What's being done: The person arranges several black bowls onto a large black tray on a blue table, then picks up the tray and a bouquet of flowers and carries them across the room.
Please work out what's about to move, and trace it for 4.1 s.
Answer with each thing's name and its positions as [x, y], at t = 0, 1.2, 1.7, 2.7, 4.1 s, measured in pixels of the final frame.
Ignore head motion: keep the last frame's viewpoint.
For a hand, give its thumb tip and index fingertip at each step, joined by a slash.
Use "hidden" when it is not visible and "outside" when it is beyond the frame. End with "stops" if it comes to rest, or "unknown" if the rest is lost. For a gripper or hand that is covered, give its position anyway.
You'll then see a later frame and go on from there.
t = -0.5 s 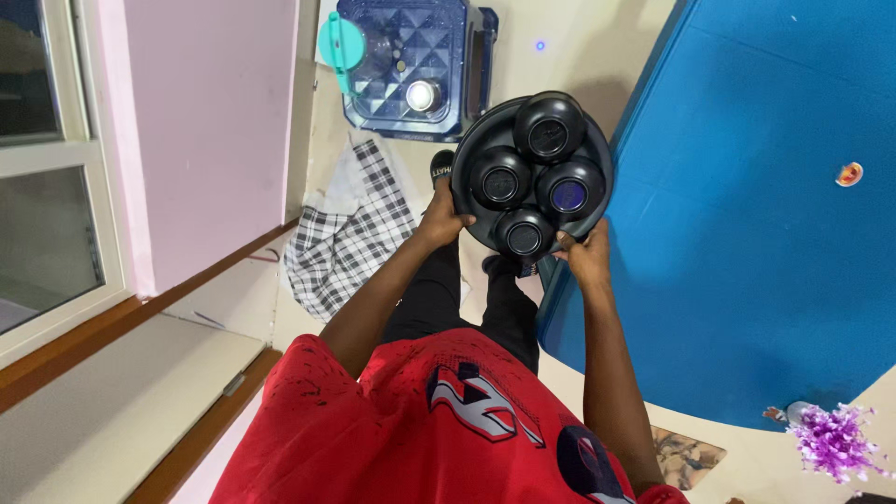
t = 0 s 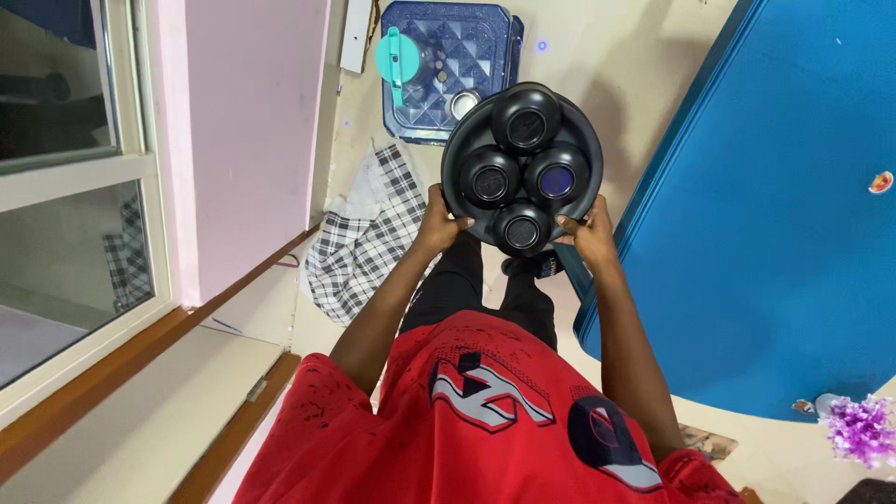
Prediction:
round black tray with four black bowls: [522, 169] [662, 388] [740, 485] outside outside
left hand: [471, 221]/[450, 188] [584, 386]/[593, 346] [685, 466]/[707, 430] outside outside
right hand: [558, 219]/[578, 199] [659, 436]/[684, 419] outside/[708, 503] outside outside

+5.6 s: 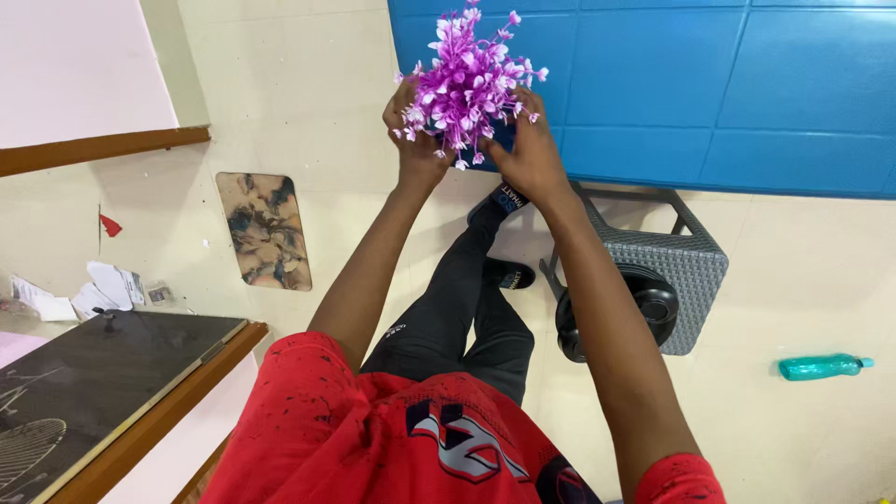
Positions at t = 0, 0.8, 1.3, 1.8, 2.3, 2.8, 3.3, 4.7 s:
purple flower bouquet in small vase: [466, 90] [744, 308] [716, 283] [713, 292] [713, 292] [713, 292] [713, 292] hidden
left hand: [462, 125]/[433, 90] [705, 294]/[732, 282] [686, 275]/[713, 267] [464, 254]/[472, 237] [297, 340]/[287, 324] [228, 303]/[227, 291] [147, 237]/[150, 240] outside
right hand: [491, 137]/[520, 80] [679, 321]/[695, 310] [667, 300]/[678, 291] [543, 389]/[550, 376] [552, 409]/[564, 396] [425, 286]/[440, 275] [319, 147]/[337, 144] outside

